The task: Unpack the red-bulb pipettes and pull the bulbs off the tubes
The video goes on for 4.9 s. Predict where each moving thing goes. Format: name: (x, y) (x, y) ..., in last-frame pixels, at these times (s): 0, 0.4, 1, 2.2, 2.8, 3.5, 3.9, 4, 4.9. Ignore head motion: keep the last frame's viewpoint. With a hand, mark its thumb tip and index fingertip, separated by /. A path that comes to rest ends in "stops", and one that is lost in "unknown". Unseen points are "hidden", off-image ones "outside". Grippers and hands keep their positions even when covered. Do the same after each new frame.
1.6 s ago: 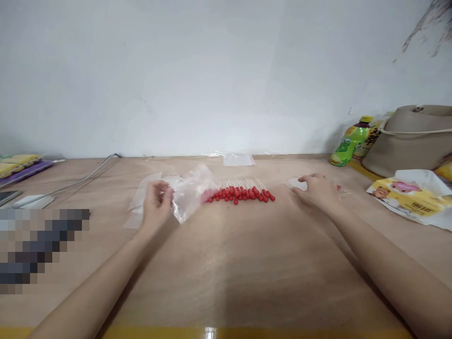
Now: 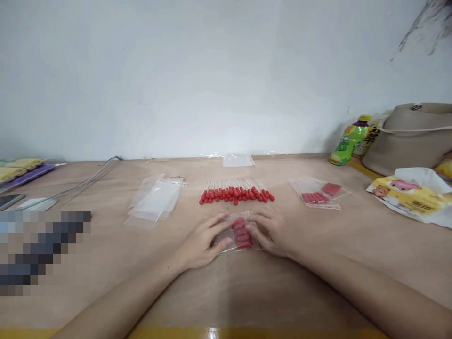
left hand: (229, 241)/(235, 223) (234, 249)/(241, 225) (242, 236)/(248, 218) (239, 227)/(249, 221) (241, 223)/(245, 226) (245, 226)/(246, 229) (240, 225)/(240, 227) (237, 222)/(240, 223) (233, 244)/(235, 215)
right hand: (249, 230)/(245, 223) (256, 211)/(257, 223) (256, 219)/(253, 227) (247, 229)/(248, 229) (251, 227)/(246, 229) (252, 228)/(248, 234) (253, 226)/(251, 232) (253, 227)/(251, 232) (245, 235)/(245, 223)

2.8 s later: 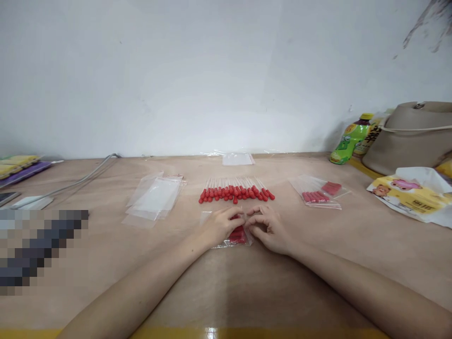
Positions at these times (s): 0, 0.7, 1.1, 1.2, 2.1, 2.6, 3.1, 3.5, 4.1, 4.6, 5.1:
clear zip pipette bag: (227, 231) (228, 234) (227, 233) (227, 232) (232, 228) (234, 228) stops
single red-bulb pipette: hidden hidden hidden hidden hidden (248, 221) (249, 219) (291, 176) (259, 185) (273, 183) (279, 178)
left hand: (241, 222)/(245, 225) (244, 225)/(246, 228) (239, 224)/(240, 226) (237, 221)/(240, 222) (233, 243)/(235, 214) (232, 241)/(234, 217) (232, 239)/(235, 220) stops
right hand: (251, 226)/(246, 228) (252, 228)/(248, 233) (253, 225)/(251, 231) (253, 227)/(251, 231) (244, 234)/(244, 222) (247, 227)/(250, 226) (254, 223)/(249, 219) (304, 178)/(305, 176) (261, 190)/(261, 188) (268, 203)/(267, 203) (283, 178)/(285, 178)

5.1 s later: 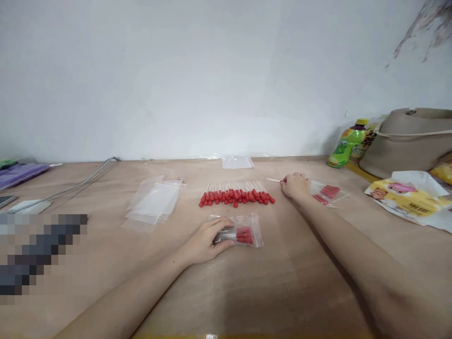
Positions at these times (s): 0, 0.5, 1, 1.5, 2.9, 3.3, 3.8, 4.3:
single red-bulb pipette: (278, 181) (262, 187) (262, 192) (262, 192) hidden hidden hidden hidden
bunch of red-bulb pipettes: (235, 234) (236, 233) (236, 233) (235, 233) (277, 190) (271, 188) stops
right hand: (283, 181)/(284, 181) (264, 190)/(266, 194) (262, 212)/(262, 214) (248, 248)/(243, 227) (292, 184)/(287, 182) (274, 193)/(270, 189) (271, 194)/(270, 189) (277, 186)/(277, 188)

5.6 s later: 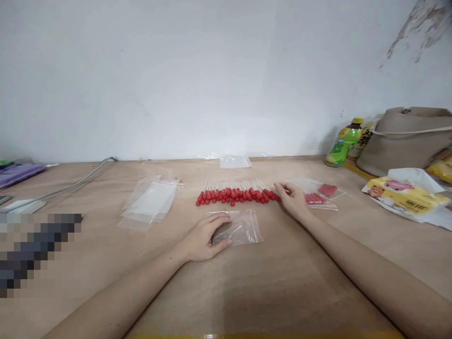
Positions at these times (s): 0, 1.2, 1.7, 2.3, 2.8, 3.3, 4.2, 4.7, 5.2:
clear zip pipette bag: (235, 229) (232, 234) (165, 198) (163, 203) (167, 202) (168, 202) (149, 203) stops
clear zip pipette bag: (312, 196) (304, 191) (306, 190) (290, 180) (252, 243) (244, 237) (239, 232) (232, 237) (232, 234)
bunch of red-bulb pipettes: hidden hidden hidden (291, 173) (250, 234) (243, 230) (238, 225) (239, 232) (239, 232)
bunch of red-bulb pipettes: hidden hidden hidden (283, 185) (252, 252) (247, 244) (239, 241) stops
left hand: (229, 242)/(234, 221) (218, 222)/(216, 224) (156, 192)/(157, 188) (136, 200)/(125, 204) (157, 198)/(150, 194) (171, 202)/(158, 205) (239, 235)/(243, 225) (241, 227)/(253, 217) (243, 226)/(252, 224)
right hand: (277, 185)/(273, 186) (302, 204)/(302, 202) (296, 199)/(297, 200) (310, 168)/(303, 161) (259, 227)/(252, 225) (254, 222)/(252, 213) (258, 220)/(261, 223) (253, 226)/(249, 224) (257, 231)/(253, 235)

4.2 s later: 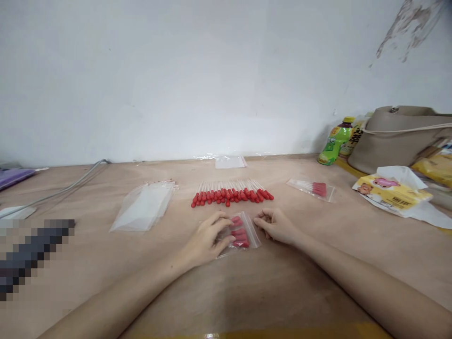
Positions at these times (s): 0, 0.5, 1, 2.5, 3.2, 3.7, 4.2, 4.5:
clear zip pipette bag: (233, 234) (227, 239) (227, 237) (221, 235) (227, 230) stops
bunch of red-bulb pipettes: (233, 226) (234, 232) (234, 233) (225, 232) (227, 227) (234, 226) (272, 190) (270, 179)
bunch of red-bulb pipettes: (234, 242) (234, 244) (233, 243) (222, 242) (227, 237) stops
left hand: (234, 237)/(238, 227) (236, 228)/(248, 218) (238, 227)/(247, 225) (228, 220)/(233, 221) (223, 239)/(226, 218) stops
right hand: (253, 220)/(256, 223) (248, 227)/(244, 224) (252, 231)/(248, 235) (248, 230)/(245, 234) (236, 233)/(238, 227) (239, 228)/(238, 223) (285, 185)/(281, 180) (275, 184)/(272, 177)

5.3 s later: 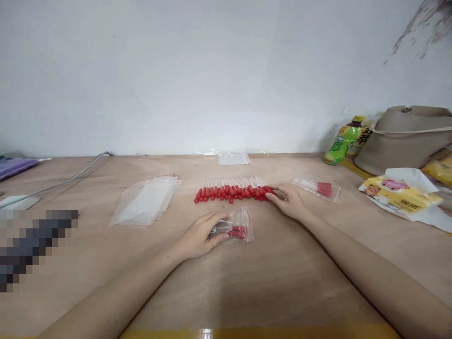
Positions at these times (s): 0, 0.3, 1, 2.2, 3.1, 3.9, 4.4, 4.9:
clear zip pipette bag: (231, 226) (231, 226) (230, 226) (232, 228) (224, 231) (223, 232) (223, 232) (220, 235)
bunch of red-bulb pipettes: (231, 232) (231, 231) (230, 231) (243, 221) (267, 184) (268, 187) stops
right hand: (268, 194)/(266, 188) (274, 186)/(271, 184) (270, 190)/(269, 189) (250, 227)/(247, 220) (277, 190)/(267, 185) (274, 190)/(270, 190) (272, 193)/(267, 190) (246, 245)/(238, 240)

